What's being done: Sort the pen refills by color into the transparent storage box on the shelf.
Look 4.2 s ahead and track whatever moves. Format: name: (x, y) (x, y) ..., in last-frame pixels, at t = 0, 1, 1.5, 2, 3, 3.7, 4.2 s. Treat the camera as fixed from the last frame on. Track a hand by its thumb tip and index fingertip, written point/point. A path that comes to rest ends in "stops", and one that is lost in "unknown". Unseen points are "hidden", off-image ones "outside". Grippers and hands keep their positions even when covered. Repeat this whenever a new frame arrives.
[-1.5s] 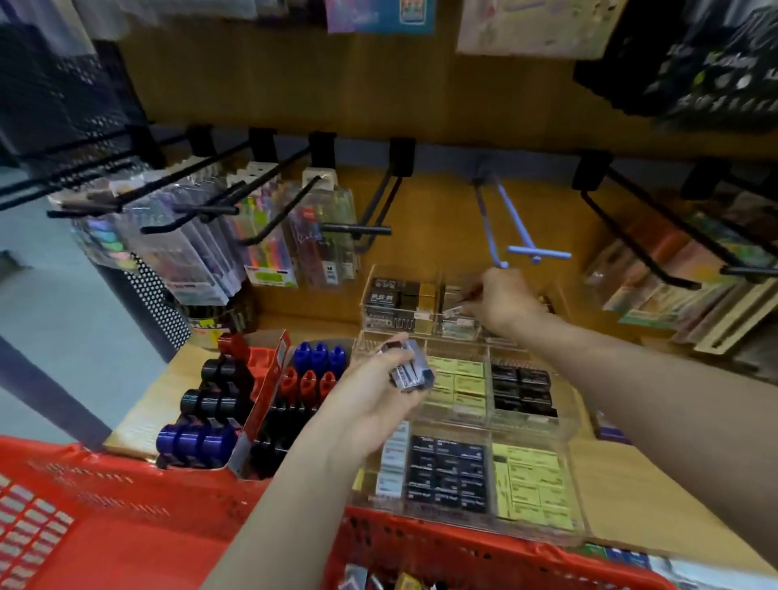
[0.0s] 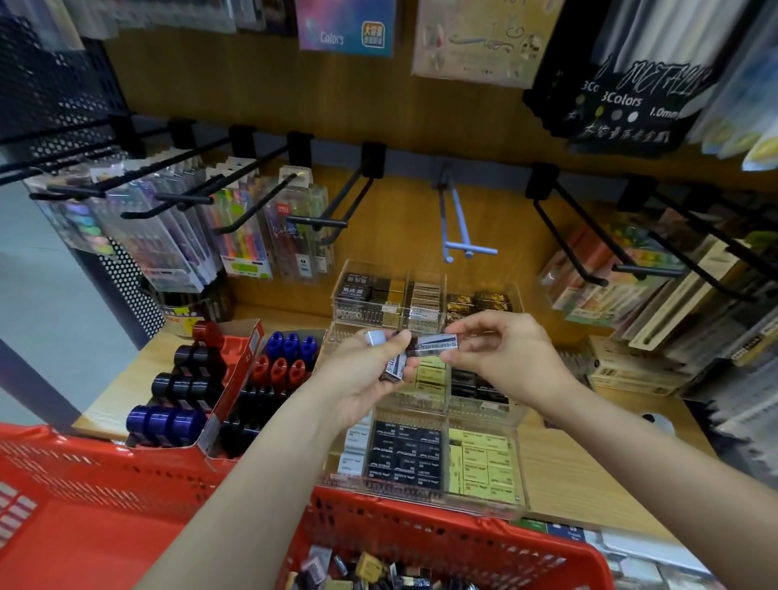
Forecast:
pair of white and black refill boxes: (389, 355) (378, 352) (399, 359) (453, 346) (521, 338) (495, 359) (467, 361)
left hand: (410, 337)/(404, 338) (391, 333)/(389, 335) (406, 337)/(409, 336) (462, 326)/(463, 325) (530, 388)/(530, 356) (477, 355)/(479, 336) (455, 345)/(451, 337)
right hand: (438, 354)/(445, 331) (420, 301)/(428, 320) (413, 347)/(414, 328) (458, 368)/(457, 351) (520, 346)/(499, 349) (507, 357)/(490, 361) (459, 391)/(468, 336)

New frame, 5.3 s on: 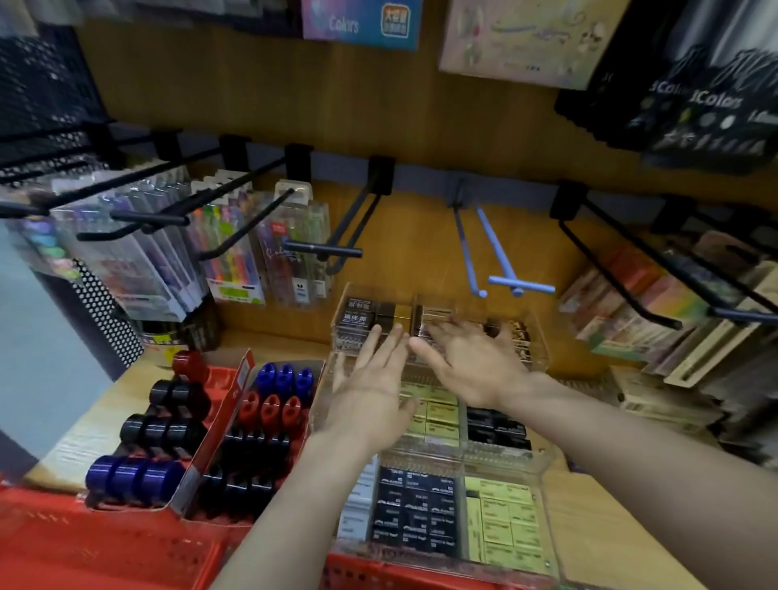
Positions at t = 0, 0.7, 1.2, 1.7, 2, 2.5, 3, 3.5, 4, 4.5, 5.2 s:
white Premium refill box: hidden hidden hidden hidden hidden hidden outside outside outside outside (473, 353)
white Premium refill box: hidden hidden hidden hidden outside outside outside outside outside outside (478, 342)
left hand: (418, 391)/(406, 324) outside outside outside outside outside outside outside outside outside (420, 373)/(410, 326)
right hand: (411, 338)/(423, 330) outside outside outside outside outside outside outside outside outside (466, 364)/(465, 335)

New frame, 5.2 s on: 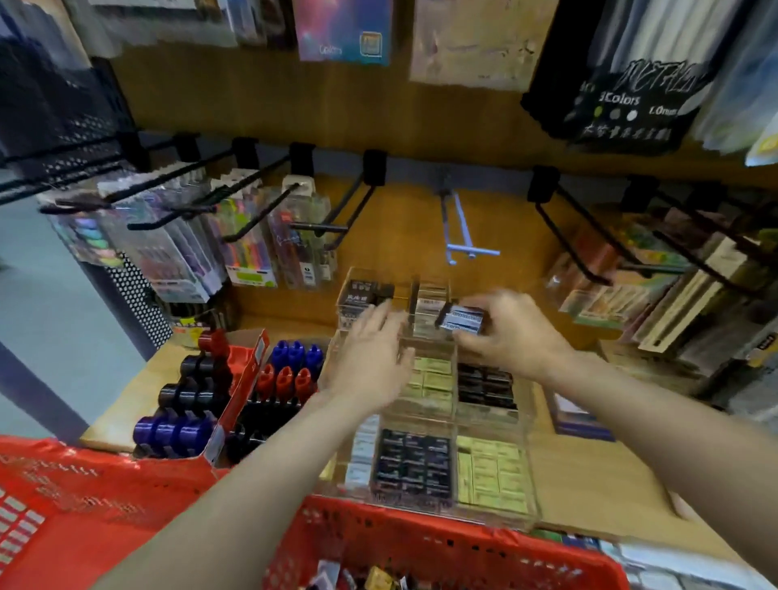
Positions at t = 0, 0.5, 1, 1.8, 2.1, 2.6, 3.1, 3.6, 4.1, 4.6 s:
white Premium refill box: (459, 324) (432, 303) (432, 307) (433, 315) (431, 316) (430, 320) (429, 322) hidden hidden hidden
white Premium refill box: (464, 314) (432, 294) hidden hidden hidden hidden hidden hidden hidden hidden
left hand: (413, 342)/(405, 302) (403, 353)/(401, 301) (403, 356)/(401, 300) (432, 312)/(428, 296) (424, 314)/(430, 302) (419, 317)/(420, 312) (420, 327)/(423, 301) outside outside outside
right hand: (453, 332)/(453, 309) (424, 306)/(427, 292) (425, 330)/(424, 301) (446, 309)/(441, 298) (439, 323)/(437, 307) (441, 320)/(438, 317) (424, 337)/(434, 307) outside outside outside

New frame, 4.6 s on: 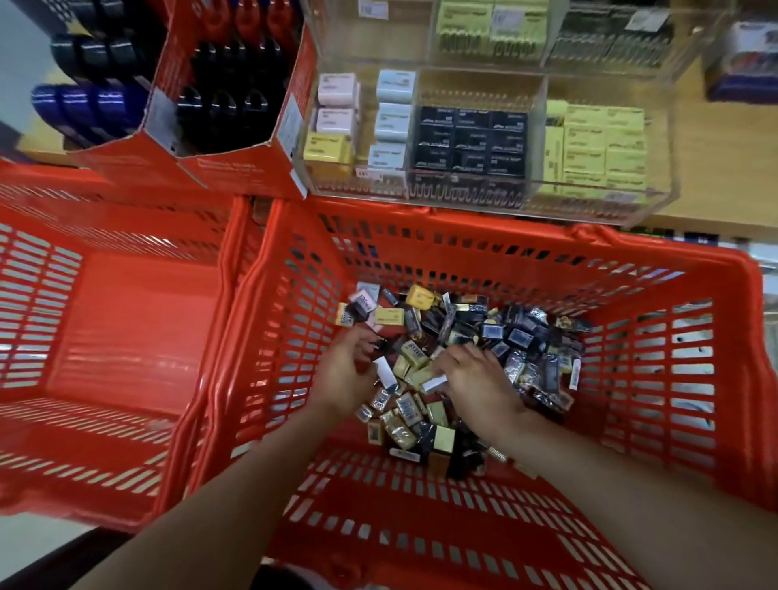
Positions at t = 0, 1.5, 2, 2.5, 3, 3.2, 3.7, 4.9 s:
white Premium refill box: (384, 371) (434, 321) hidden hidden hidden outside outside hidden
white Premium refill box: (434, 383) (539, 338) hidden hidden hidden hidden outside hidden
left hand: (368, 365)/(376, 340) (441, 327)/(445, 284) unknown
right hand: (445, 383)/(430, 363) (534, 351)/(515, 320) unknown

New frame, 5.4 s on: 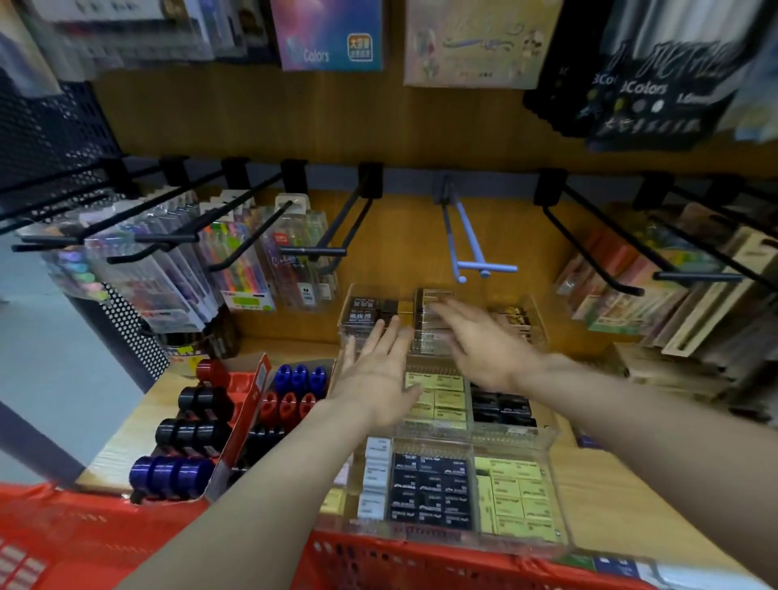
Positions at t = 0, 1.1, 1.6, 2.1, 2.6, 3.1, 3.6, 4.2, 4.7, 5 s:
black patterned refill box: hidden hidden hidden hidden outside outside outside outside (675, 571) (661, 577)
left hand: (424, 381)/(414, 319) outside outside outside outside outside (456, 561)/(475, 552) outside/(500, 539) (546, 563)/(545, 544) (524, 525)/(539, 537)
right hand: (440, 334)/(428, 302) outside outside outside outside outside outside (557, 514)/(540, 543) (568, 510)/(559, 515) (563, 510)/(547, 505)

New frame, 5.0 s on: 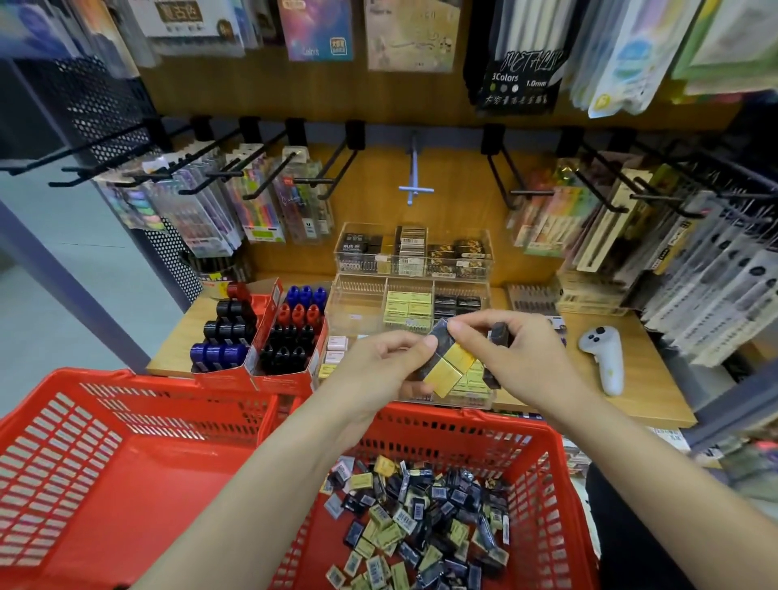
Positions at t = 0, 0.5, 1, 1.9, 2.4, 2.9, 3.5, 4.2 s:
black and gold refill box: (452, 348) (395, 268) (378, 227) hidden hidden hidden hidden hidden
black and gold refill box: (435, 370) (389, 293) (376, 241) hidden hidden hidden hidden hidden
black patterned refill box: hidden hidden hidden hidden (448, 247) (449, 276) (436, 286) (468, 301)
black patterned refill box: (496, 349) (433, 301) (443, 277) (455, 247) (470, 244) (472, 276) (489, 292) (479, 282)
left hand: (433, 335)/(445, 347) (382, 273)/(389, 277) (363, 274)/(359, 239) (383, 243)/(382, 251) (436, 245)/(436, 240) (455, 285)/(455, 255) (433, 272)/(440, 274) (472, 299)/(458, 284)
right hand: (451, 322)/(446, 323) (397, 278)/(403, 281) (391, 231)/(394, 228) (444, 220)/(443, 234) (442, 256)/(444, 242) (453, 273)/(447, 269) (472, 288)/(458, 281) (473, 279)/(478, 277)

